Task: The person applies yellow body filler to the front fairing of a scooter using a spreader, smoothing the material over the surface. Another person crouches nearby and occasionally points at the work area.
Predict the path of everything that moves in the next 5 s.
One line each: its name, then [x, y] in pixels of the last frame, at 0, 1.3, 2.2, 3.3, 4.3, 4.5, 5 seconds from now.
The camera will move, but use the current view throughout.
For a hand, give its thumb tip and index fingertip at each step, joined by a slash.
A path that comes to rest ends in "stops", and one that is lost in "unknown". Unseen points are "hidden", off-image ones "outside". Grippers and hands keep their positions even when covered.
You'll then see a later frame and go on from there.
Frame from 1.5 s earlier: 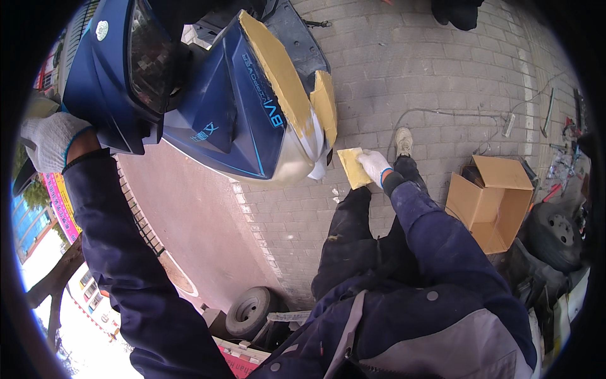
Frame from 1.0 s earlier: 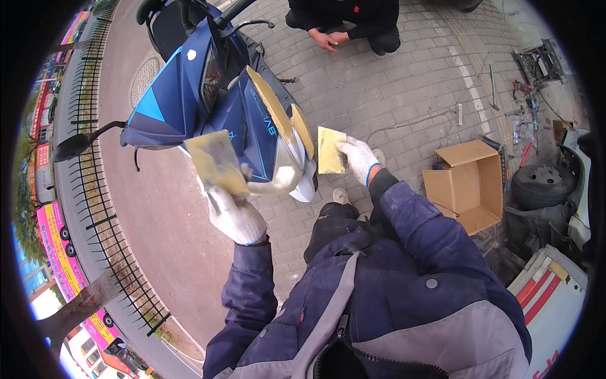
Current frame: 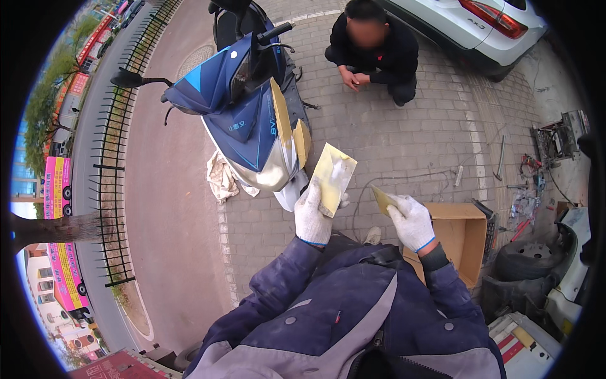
yellow plastic filler spreader: [384, 201] [420, 203] [375, 223] [377, 213] [385, 194] [380, 203] [394, 199]
rectangular metal filler scraper: [332, 179] [380, 215] [359, 206] [350, 199] [352, 202] [360, 210] [360, 205]
left hand: [313, 182]/[327, 174] [371, 225]/[369, 220] [352, 216]/[352, 207] [341, 219]/[338, 195] [337, 223]/[339, 198] [346, 228]/[351, 205] [345, 223]/[349, 199]
right hand: [391, 208]/[388, 195] [430, 198]/[425, 185] [388, 236]/[382, 221] [395, 224]/[383, 214] [402, 206]/[390, 194] [397, 214]/[384, 201] [409, 210]/[400, 199]

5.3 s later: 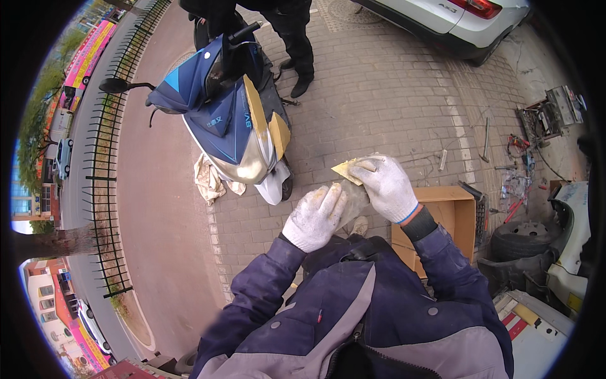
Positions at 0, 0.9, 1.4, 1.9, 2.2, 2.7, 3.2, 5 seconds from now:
yellow plastic filler spreader: [349, 171] [384, 152] [382, 158] [369, 167] [394, 150] [407, 150] [374, 149] [376, 99]
rectangular metal filler scraper: [347, 202] [361, 195] [340, 185] [338, 163] [374, 190] [337, 144] [351, 161] [347, 122]
left hand: [334, 216]/[340, 191] [337, 193]/[357, 190] [319, 185]/[342, 179] [312, 161]/[336, 156] [355, 179]/[373, 181] [323, 156]/[327, 146] [346, 186]/[347, 164] [348, 117]/[352, 118]
right hand: [366, 180]/[354, 167] [388, 132]/[358, 135] [383, 139]/[358, 144] [367, 160]/[354, 167] [402, 142]/[376, 147] [414, 147]/[413, 132] [379, 144]/[375, 129] [378, 94]/[379, 88]

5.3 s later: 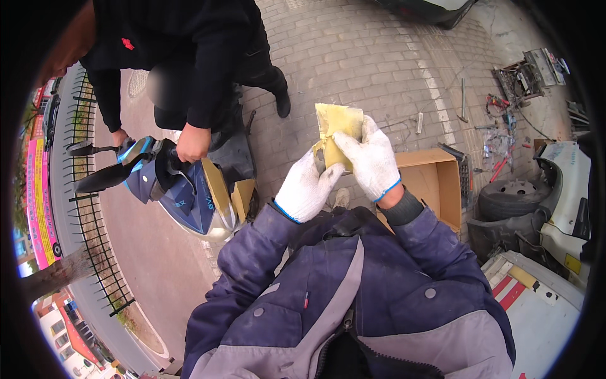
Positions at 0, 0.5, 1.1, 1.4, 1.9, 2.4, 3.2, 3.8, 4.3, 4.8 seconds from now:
yellow plastic filler spreader: [339, 134] [341, 95] [329, 75] [292, 76] [277, 100] [293, 120] [334, 86] [358, 60] [383, 28] [440, 14]
rectangular metal filler scraper: [322, 157] [311, 121] [288, 124] [287, 130] [269, 123] [236, 93] [272, 70] [338, 45] [363, 27] [410, 14]
left hand: [337, 166]/[336, 150] [327, 131]/[322, 116] [284, 112]/[293, 114] [284, 118]/[293, 121] [267, 110]/[274, 114] [229, 83]/[238, 85] [268, 57]/[275, 61] [340, 29]/[346, 42] [369, 22]/[360, 26] [416, 10]/[411, 15]
right hand: [339, 132]/[340, 120] [339, 87]/[341, 79] [341, 69]/[338, 63] [299, 72]/[295, 67] [282, 98]/[279, 91] [298, 115]/[297, 109] [343, 77]/[337, 77] [350, 42]/[337, 50] [394, 18]/[392, 26] [444, 13]/[444, 16]

